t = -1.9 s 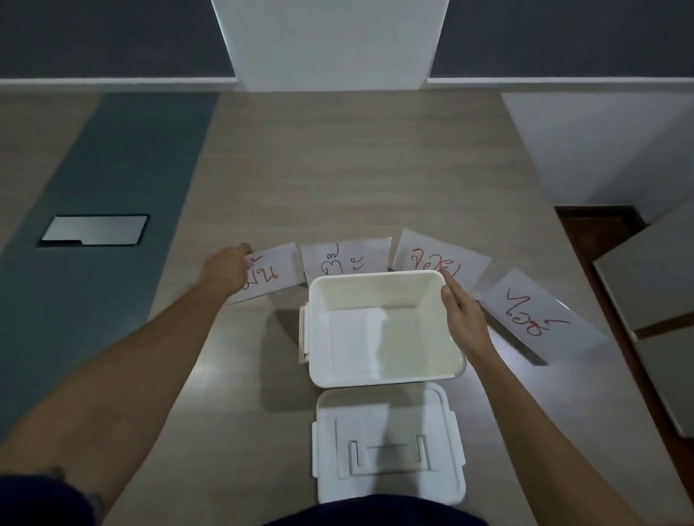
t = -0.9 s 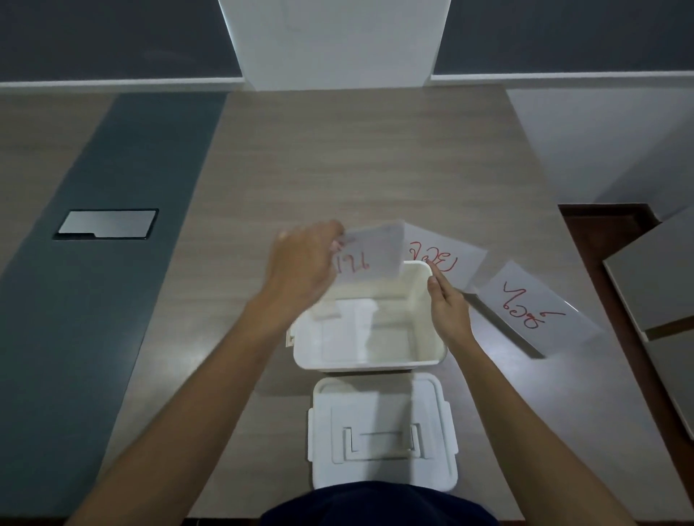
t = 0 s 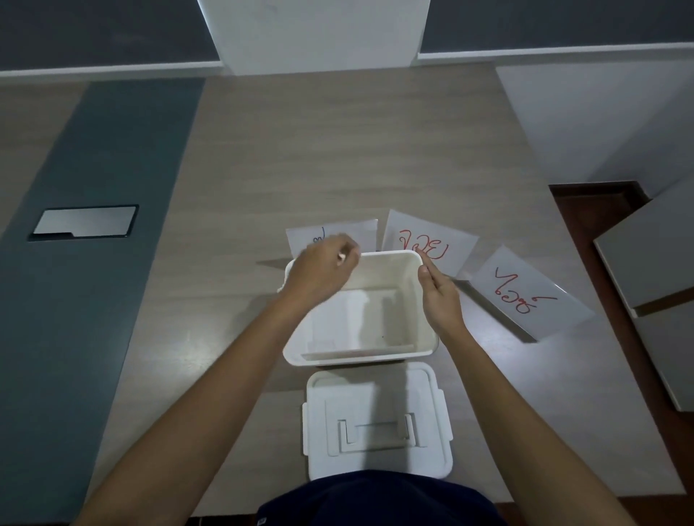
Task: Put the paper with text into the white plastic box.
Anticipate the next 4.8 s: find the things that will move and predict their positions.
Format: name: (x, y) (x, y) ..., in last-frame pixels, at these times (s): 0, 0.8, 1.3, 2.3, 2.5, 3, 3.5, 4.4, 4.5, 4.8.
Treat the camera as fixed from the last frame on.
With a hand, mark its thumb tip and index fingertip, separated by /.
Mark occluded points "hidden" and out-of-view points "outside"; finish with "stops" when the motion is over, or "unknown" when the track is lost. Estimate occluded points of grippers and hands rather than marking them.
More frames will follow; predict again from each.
paper card with dark text: (329, 234) (336, 198) (372, 300) (354, 350) (354, 350) (354, 350) (354, 350) hidden hidden hidden
paper card with red text: (428, 243) (428, 243) (428, 243) (428, 243) (428, 243) (419, 242) (390, 190) (338, 344) (339, 345) (336, 350)
left hand: (355, 252)/(355, 254) (311, 184)/(320, 178) (343, 287)/(359, 278) (287, 285)/(282, 267) (286, 286)/(288, 268) (285, 287)/(289, 275) stops
right hand: (423, 268)/(417, 253) (423, 267)/(417, 251) (423, 268)/(417, 252) (423, 269)/(419, 253) (424, 269)/(414, 254) (425, 237)/(435, 212) (421, 195)/(417, 184) (347, 333)/(344, 335) (344, 338)/(340, 335) (342, 343)/(338, 341)

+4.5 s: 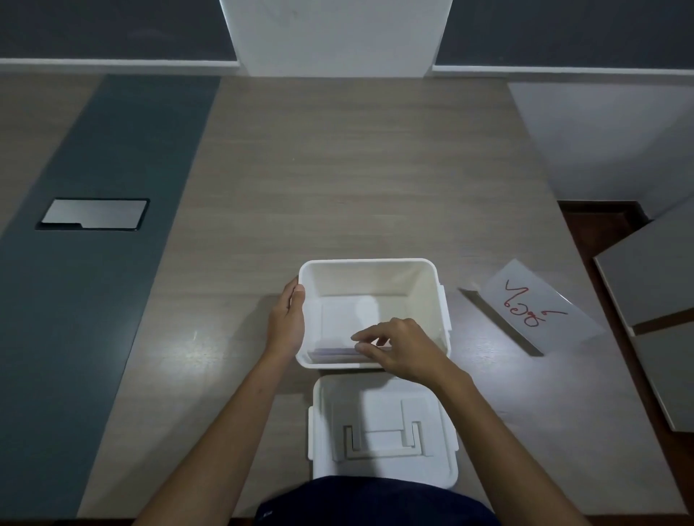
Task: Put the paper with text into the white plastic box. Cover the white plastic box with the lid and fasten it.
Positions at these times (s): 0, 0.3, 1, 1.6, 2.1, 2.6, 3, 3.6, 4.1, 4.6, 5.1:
paper card with red text: (351, 350) (348, 355) (385, 345) (385, 345) (385, 345) hidden hidden hidden hidden hidden hidden
paper card with red text: (537, 307) (537, 307) (540, 308) (508, 243) (384, 306) (370, 341) (389, 340) (389, 340) (389, 340) hidden hidden
white plastic lid: (383, 432) (383, 432) (383, 432) (383, 432) (383, 432) (383, 432) (383, 432) (384, 434) (394, 424) (412, 363) (401, 312)
left hand: (299, 288)/(303, 277) (299, 288)/(302, 276) (323, 279)/(325, 269) (327, 278)/(330, 268) (327, 278)/(330, 268) (326, 277)/(330, 266) (304, 280)/(314, 285) (341, 411)/(319, 389) (348, 409)/(316, 380) (360, 349)/(313, 313) (364, 290)/(333, 261)
right hand: (358, 343)/(353, 340) (355, 348)/(351, 346) (507, 296)/(531, 272) (527, 251)/(530, 239) (402, 297)/(389, 289) (375, 336)/(367, 328) (412, 336)/(411, 332) (428, 416)/(450, 397) (439, 422)/(471, 393) (466, 361)/(510, 333) (442, 293)/(470, 274)

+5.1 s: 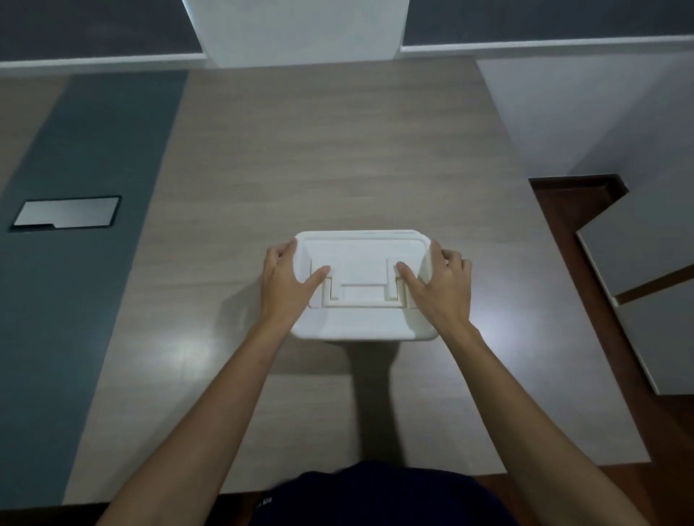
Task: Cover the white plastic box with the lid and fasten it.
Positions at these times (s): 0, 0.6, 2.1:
white plastic lid: (364, 285) (360, 266) (354, 268)
left hand: (326, 266)/(296, 240) (321, 248)/(295, 230) (287, 261)/(278, 249)
right hand: (402, 264)/(431, 245) (399, 247)/(421, 228) (415, 250)/(428, 238)

